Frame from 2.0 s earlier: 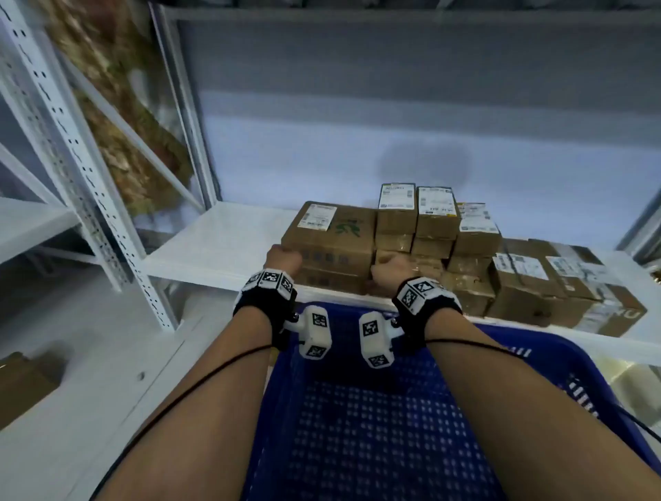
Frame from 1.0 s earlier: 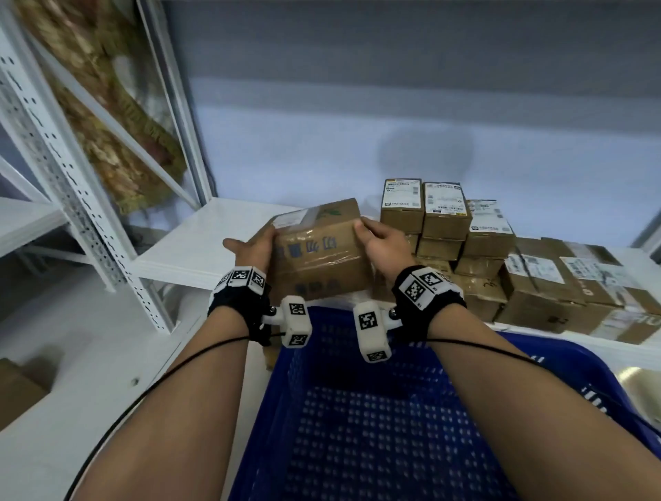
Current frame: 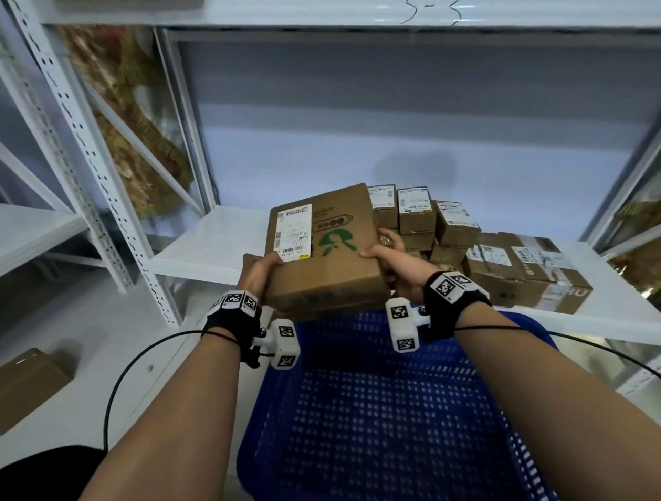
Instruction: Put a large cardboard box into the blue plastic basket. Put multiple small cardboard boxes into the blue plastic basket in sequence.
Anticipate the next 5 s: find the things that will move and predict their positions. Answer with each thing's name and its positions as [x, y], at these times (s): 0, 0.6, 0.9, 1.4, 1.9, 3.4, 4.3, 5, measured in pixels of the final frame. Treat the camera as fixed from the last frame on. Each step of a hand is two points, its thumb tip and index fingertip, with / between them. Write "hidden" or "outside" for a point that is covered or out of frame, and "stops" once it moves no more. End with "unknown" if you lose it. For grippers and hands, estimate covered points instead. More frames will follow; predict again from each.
large cardboard box with green logo: [325, 251] [363, 339] [360, 374] [340, 380] [338, 387] stops
small cardboard box with white label: [383, 205] [383, 205] [383, 205] [383, 205] [383, 205] [377, 201] [350, 229] [402, 360]
left hand: [288, 260]/[283, 264] [298, 306]/[297, 303] [302, 330]/[284, 319] [302, 325]/[290, 315] [304, 323]/[290, 313] [301, 324]/[292, 311] [306, 320]/[294, 311] [295, 330]/[285, 321]
right hand: [359, 258]/[375, 233] [393, 357]/[414, 317] [381, 385]/[405, 361] [353, 397]/[371, 379] [361, 392]/[374, 385] [362, 217]/[372, 209] [346, 251]/[372, 204] [405, 382]/[432, 358]

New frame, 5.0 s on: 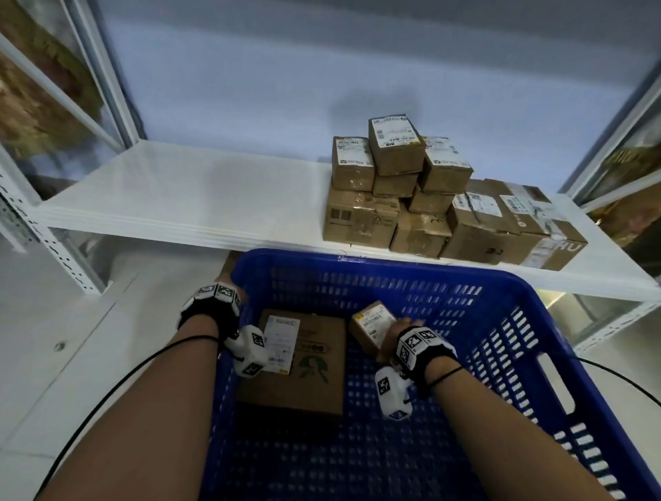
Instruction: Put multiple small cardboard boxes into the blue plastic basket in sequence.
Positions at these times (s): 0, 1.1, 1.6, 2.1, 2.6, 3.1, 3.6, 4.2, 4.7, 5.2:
small cardboard box with white label: [373, 327] [358, 354] [355, 359] [355, 359] [355, 359] [355, 359] [355, 359] [355, 359] [355, 359] hidden
small cardboard box with white label: [352, 162] [352, 162] [352, 162] [341, 153] [345, 155] [336, 158] [330, 162] [338, 249] [379, 343] [361, 347]
left hand: [242, 296]/[231, 286] [252, 291]/[236, 286] [244, 302]/[230, 278] [246, 308]/[226, 282] [243, 316]/[220, 277] [243, 300]/[228, 283] [245, 298]/[231, 283] [246, 305]/[225, 279] [245, 297]/[230, 285] [248, 295]/[234, 279]
right hand: [377, 353]/[407, 323] [369, 336]/[373, 338] [349, 199]/[371, 179] [334, 168]/[348, 147] [333, 182]/[347, 170] [323, 179]/[344, 158] [323, 182]/[340, 157] [351, 285]/[376, 241] [374, 366]/[385, 355] [376, 359]/[381, 349]

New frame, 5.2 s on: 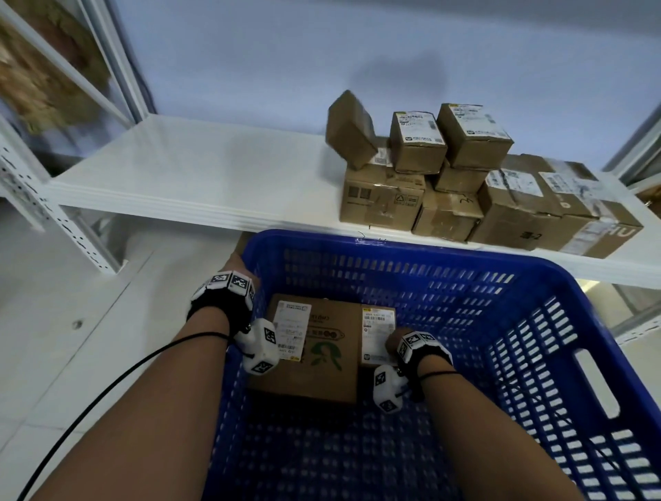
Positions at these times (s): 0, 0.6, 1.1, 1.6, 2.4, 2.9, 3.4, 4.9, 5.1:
small cardboard box with white label: [351, 129] [351, 129] [280, 170] [287, 167] [372, 270] [404, 309] [432, 336] [407, 352] [407, 352]
left hand: [260, 279]/[245, 262] [255, 276]/[241, 269] [248, 275]/[236, 264] [229, 273]/[219, 261] [283, 251]/[269, 244] [413, 296]/[384, 309] [372, 316]/[372, 314] [346, 286]/[341, 290] [349, 251]/[345, 260]
right hand: [393, 348]/[399, 338] [362, 292]/[368, 289] [276, 188]/[279, 153] [273, 178]/[276, 172] [407, 282]/[385, 249] [428, 317]/[426, 290] [426, 354]/[436, 338] [417, 274]/[411, 265] [420, 197]/[430, 185]

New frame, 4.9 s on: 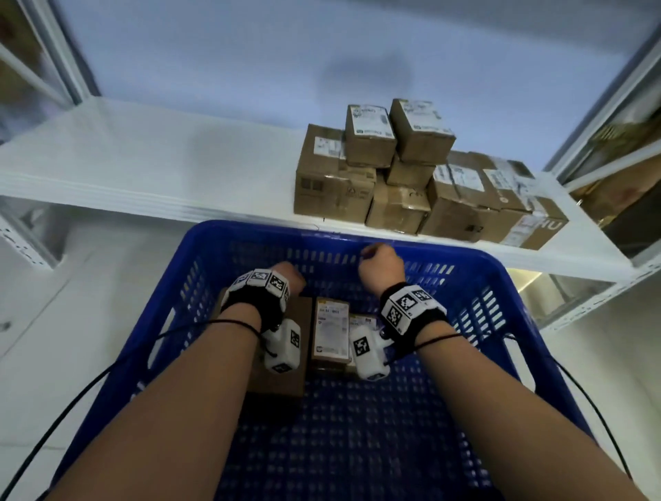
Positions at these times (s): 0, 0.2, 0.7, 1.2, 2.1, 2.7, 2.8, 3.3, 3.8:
small cardboard box with white label: [370, 135] [370, 135] [362, 125] [357, 111] [372, 274] [369, 332] [364, 330] [367, 329] [370, 333]
left hand: [299, 279]/[296, 282] [301, 243]/[298, 252] [287, 233]/[286, 242] [295, 228]/[297, 234] [357, 290]/[350, 288] [308, 314]/[307, 311] [323, 312]/[311, 313] [303, 308]/[300, 309] [314, 221]/[311, 232]
right hand: [367, 266]/[363, 257] [368, 189]/[379, 178] [344, 138]/[363, 134] [343, 137]/[364, 104] [382, 290]/[375, 279] [372, 339]/[381, 342] [370, 335]/[377, 339] [371, 312]/[382, 319] [420, 179]/[438, 183]

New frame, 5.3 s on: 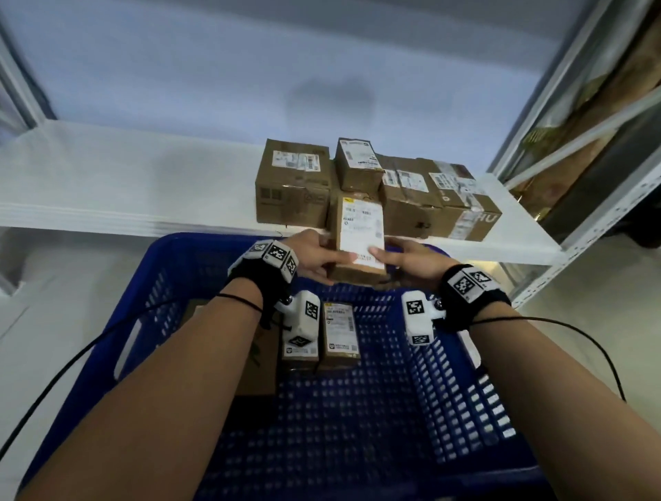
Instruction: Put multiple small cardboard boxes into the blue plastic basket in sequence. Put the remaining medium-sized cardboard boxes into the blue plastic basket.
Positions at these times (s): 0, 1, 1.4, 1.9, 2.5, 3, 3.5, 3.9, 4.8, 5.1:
small cardboard box with white label: [359, 239] [366, 346] [362, 336] [365, 338] [365, 338] [365, 338] [365, 338] [365, 338] hidden hidden
small cardboard box with white label: [358, 164] [358, 164] [358, 164] [358, 164] [358, 164] [351, 160] [333, 153] [349, 236] [366, 327] [366, 328]
left hand: [355, 262]/[343, 256] [299, 317]/[289, 315] [295, 317]/[284, 321] [285, 300]/[281, 312] [281, 216]/[275, 220] [272, 202]/[271, 207] [316, 168]/[317, 191] [347, 249]/[334, 247] [290, 282]/[294, 285] [288, 244]/[297, 255]
right hand: [368, 255]/[370, 248] [378, 357]/[385, 355] [364, 344]/[375, 345] [370, 320]/[385, 318] [364, 203]/[386, 190] [343, 172]/[352, 162] [328, 182]/[366, 140] [348, 249]/[357, 234] [376, 330]/[374, 336] [376, 312]/[383, 315]

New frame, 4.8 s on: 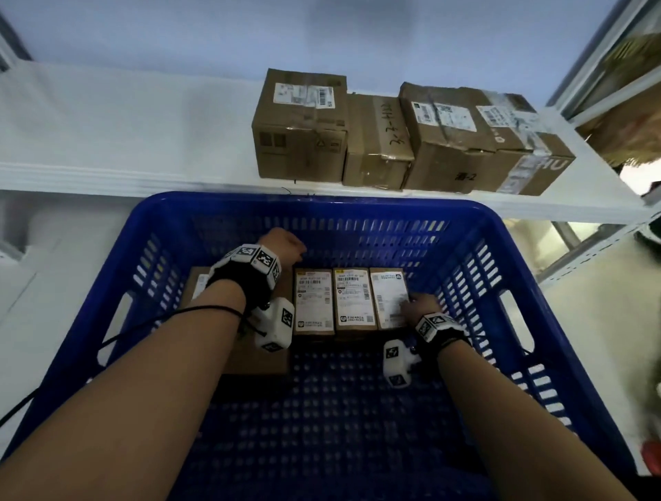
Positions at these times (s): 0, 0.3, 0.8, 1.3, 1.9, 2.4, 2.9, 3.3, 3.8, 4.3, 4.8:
medium taped cardboard box with barcode label: [301, 124] [301, 124] [299, 124] [280, 118] [263, 135] [245, 295] [218, 295] [213, 295] [217, 315] stops
medium cardboard box with handwriting: [377, 140] [377, 140] [377, 140] [377, 140] [377, 140] [377, 140] [377, 140] [377, 140] [363, 127] [358, 129] [284, 140]
left hand: [301, 249]/[306, 252] [296, 203]/[307, 217] [247, 120]/[231, 120] [256, 88]/[243, 110] [205, 154]/[218, 123] [207, 274]/[214, 269] [205, 261]/[193, 261] [221, 251]/[211, 255] [245, 210]/[237, 217] [260, 188]/[266, 197] [297, 147]/[278, 167]
right hand: [402, 301]/[399, 308] [403, 282]/[410, 285] [341, 122]/[357, 129] [317, 80]/[324, 110] [304, 118]/[317, 116] [285, 289]/[281, 256] [242, 277]/[246, 286] [241, 279]/[243, 288] [358, 147]/[386, 128] [327, 153]/[371, 136] [289, 176]/[336, 129]

